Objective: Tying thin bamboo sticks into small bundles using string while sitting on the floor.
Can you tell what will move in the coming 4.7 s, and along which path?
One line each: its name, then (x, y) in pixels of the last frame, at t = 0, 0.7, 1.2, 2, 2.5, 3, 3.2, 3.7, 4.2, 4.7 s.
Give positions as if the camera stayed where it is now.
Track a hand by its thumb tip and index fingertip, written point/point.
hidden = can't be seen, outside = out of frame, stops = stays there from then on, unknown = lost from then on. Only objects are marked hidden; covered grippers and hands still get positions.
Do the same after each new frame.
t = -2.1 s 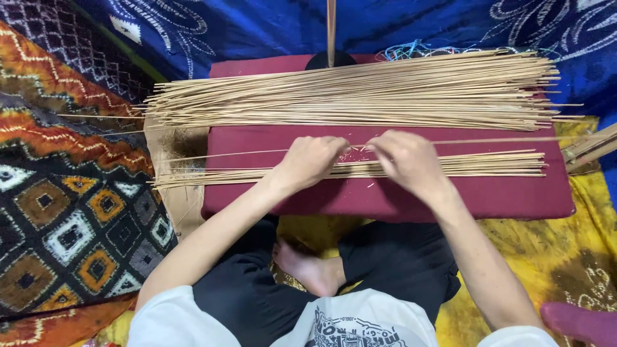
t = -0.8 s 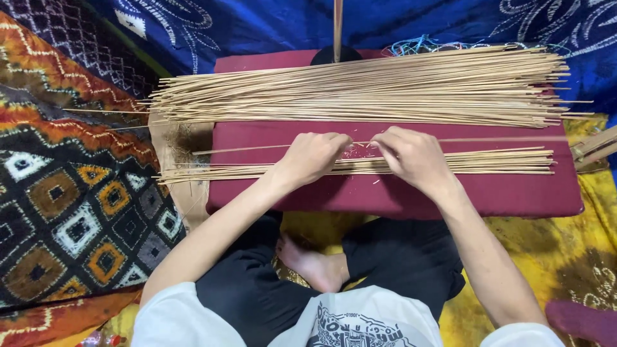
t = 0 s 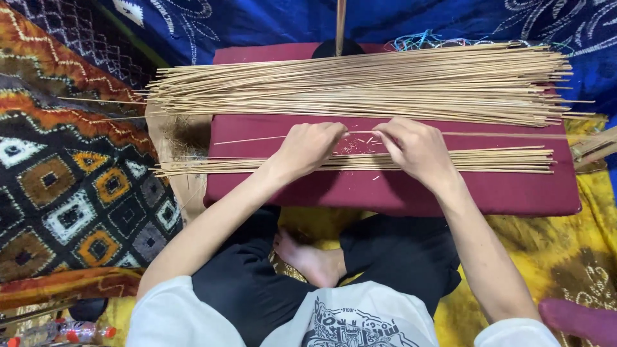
single thin bamboo stick: (415, 134) (426, 141) (441, 137) (456, 138) (461, 142) (465, 138) (464, 146) (467, 141) (465, 148) (483, 123)
left hand: (335, 135)/(335, 138) (339, 137)/(341, 141) (339, 137)/(341, 145) (336, 137)/(339, 141) (333, 135)/(336, 136) (333, 137)/(346, 136) (332, 139)/(344, 135) (323, 139)/(336, 133) (323, 139)/(336, 132) (323, 116)/(333, 108)
right hand: (381, 135)/(378, 132) (368, 139)/(365, 138) (374, 139)/(371, 136) (377, 138)/(374, 135) (381, 136)/(377, 133) (373, 140)/(369, 136) (372, 138)/(368, 138) (379, 135)/(376, 135) (378, 135)/(373, 136) (379, 113)/(375, 110)

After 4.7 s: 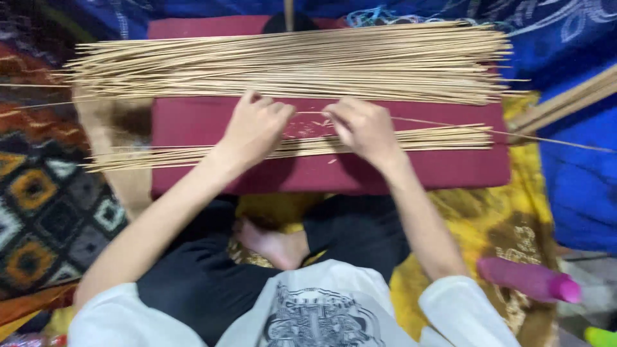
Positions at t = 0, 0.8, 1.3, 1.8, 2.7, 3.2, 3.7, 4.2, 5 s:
single thin bamboo stick: (424, 121) (414, 149) (418, 145) (420, 152) (425, 156) (422, 153) (416, 151) (409, 147) (424, 146)
left hand: (277, 122)/(287, 113) (276, 143)/(286, 133) (280, 146)/(283, 146) (281, 143)/(280, 147) (272, 144)/(273, 146) (266, 147)/(266, 152) (266, 152)/(267, 152) (279, 145)/(283, 140) (295, 125)/(304, 124)
right hand: (331, 116)/(328, 113) (318, 141)/(314, 138) (320, 143)/(314, 142) (318, 146)/(313, 144) (319, 147)/(313, 147) (320, 146)/(313, 148) (311, 148)/(306, 150) (308, 144)/(305, 145) (323, 136)/(317, 138)

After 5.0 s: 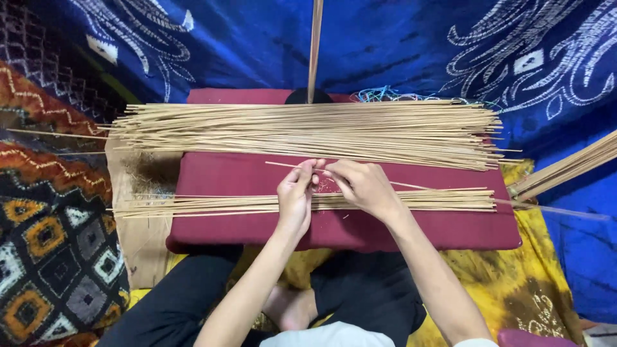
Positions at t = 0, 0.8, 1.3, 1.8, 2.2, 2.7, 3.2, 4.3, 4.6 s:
single thin bamboo stick: (429, 190) (393, 178) (349, 170) (302, 166) (299, 170) (300, 173) (293, 170) (250, 181) (222, 184)
left hand: (308, 162)/(316, 161) (304, 166)/(311, 161) (291, 161)/(296, 156) (289, 162)/(294, 156) (294, 165)/(299, 161) (300, 168)/(305, 163) (300, 166)/(306, 162) (316, 173)/(321, 169) (318, 173)/(323, 169)
right hand: (334, 174)/(328, 175) (332, 175)/(326, 174) (335, 173)/(331, 171) (334, 173)/(330, 174) (332, 177)/(327, 178) (332, 177)/(329, 182) (339, 175)/(333, 175) (343, 178)/(338, 178) (346, 178)/(341, 179)

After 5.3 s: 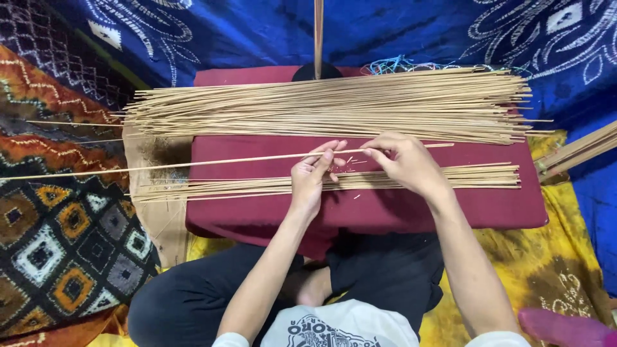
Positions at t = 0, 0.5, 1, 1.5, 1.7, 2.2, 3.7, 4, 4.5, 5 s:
single thin bamboo stick: (222, 162) (222, 161) (218, 163) (219, 162) (221, 167) (215, 163) (191, 169) (184, 171) (178, 169) (179, 170)
right hand: (370, 155)/(363, 152) (370, 154)/(363, 150) (367, 154)/(360, 150) (366, 157)/(358, 153) (360, 162)/(351, 159) (361, 161)/(353, 155) (365, 161)/(358, 157) stops

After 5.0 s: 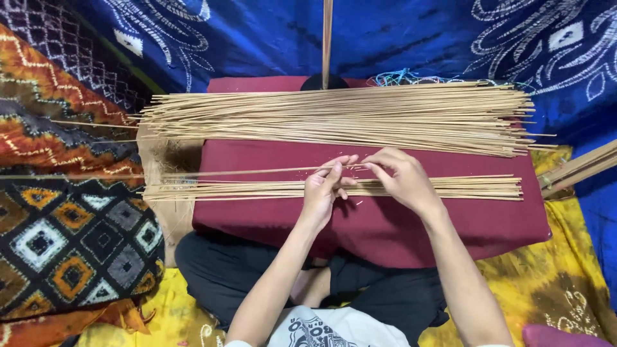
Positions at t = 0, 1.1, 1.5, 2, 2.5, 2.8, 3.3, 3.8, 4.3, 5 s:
single thin bamboo stick: (188, 174) (197, 166) (203, 167) (206, 182) (207, 188) (205, 187) (205, 185) (205, 185) (204, 187) (203, 192)
left hand: (339, 163)/(347, 157) (348, 161)/(358, 154) (345, 170)/(349, 164) (350, 178)/(358, 177) (349, 180)/(356, 181) (348, 180)/(353, 179) (347, 182)/(346, 181) (350, 183)/(347, 181) (347, 183)/(349, 180) (342, 183)/(351, 176)
right hand: (369, 169)/(365, 164) (371, 167)/(367, 164) (380, 176)/(373, 172) (381, 172)/(378, 171) (379, 174)/(376, 174) (374, 175)/(371, 175) stops

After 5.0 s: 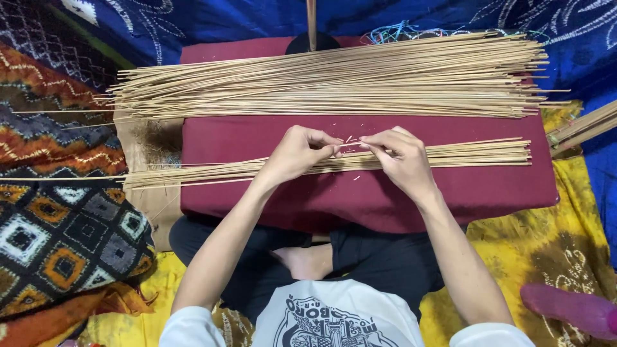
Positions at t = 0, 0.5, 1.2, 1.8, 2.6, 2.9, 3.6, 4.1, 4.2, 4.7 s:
single thin bamboo stick: (183, 170) (181, 163) (175, 166) (173, 166) (174, 174) (172, 166) (232, 156) (285, 151) (285, 154) (329, 143)
left hand: (334, 152)/(344, 145) (339, 150)/(337, 148) (333, 147)/(330, 144) (326, 136)/(319, 139) (324, 144)/(331, 145) (324, 144)/(329, 144) (323, 147)/(325, 151) (317, 147)/(319, 151) (316, 150)/(316, 154) (309, 146)/(309, 150)
right hand: (367, 142)/(362, 144) (363, 142)/(357, 144) (359, 139)/(354, 137) (354, 126)/(346, 127) (373, 135)/(373, 141) (375, 142)/(375, 143) (359, 150)/(359, 155) (362, 145)/(355, 154) (354, 150)/(354, 157) (353, 145)/(350, 153)

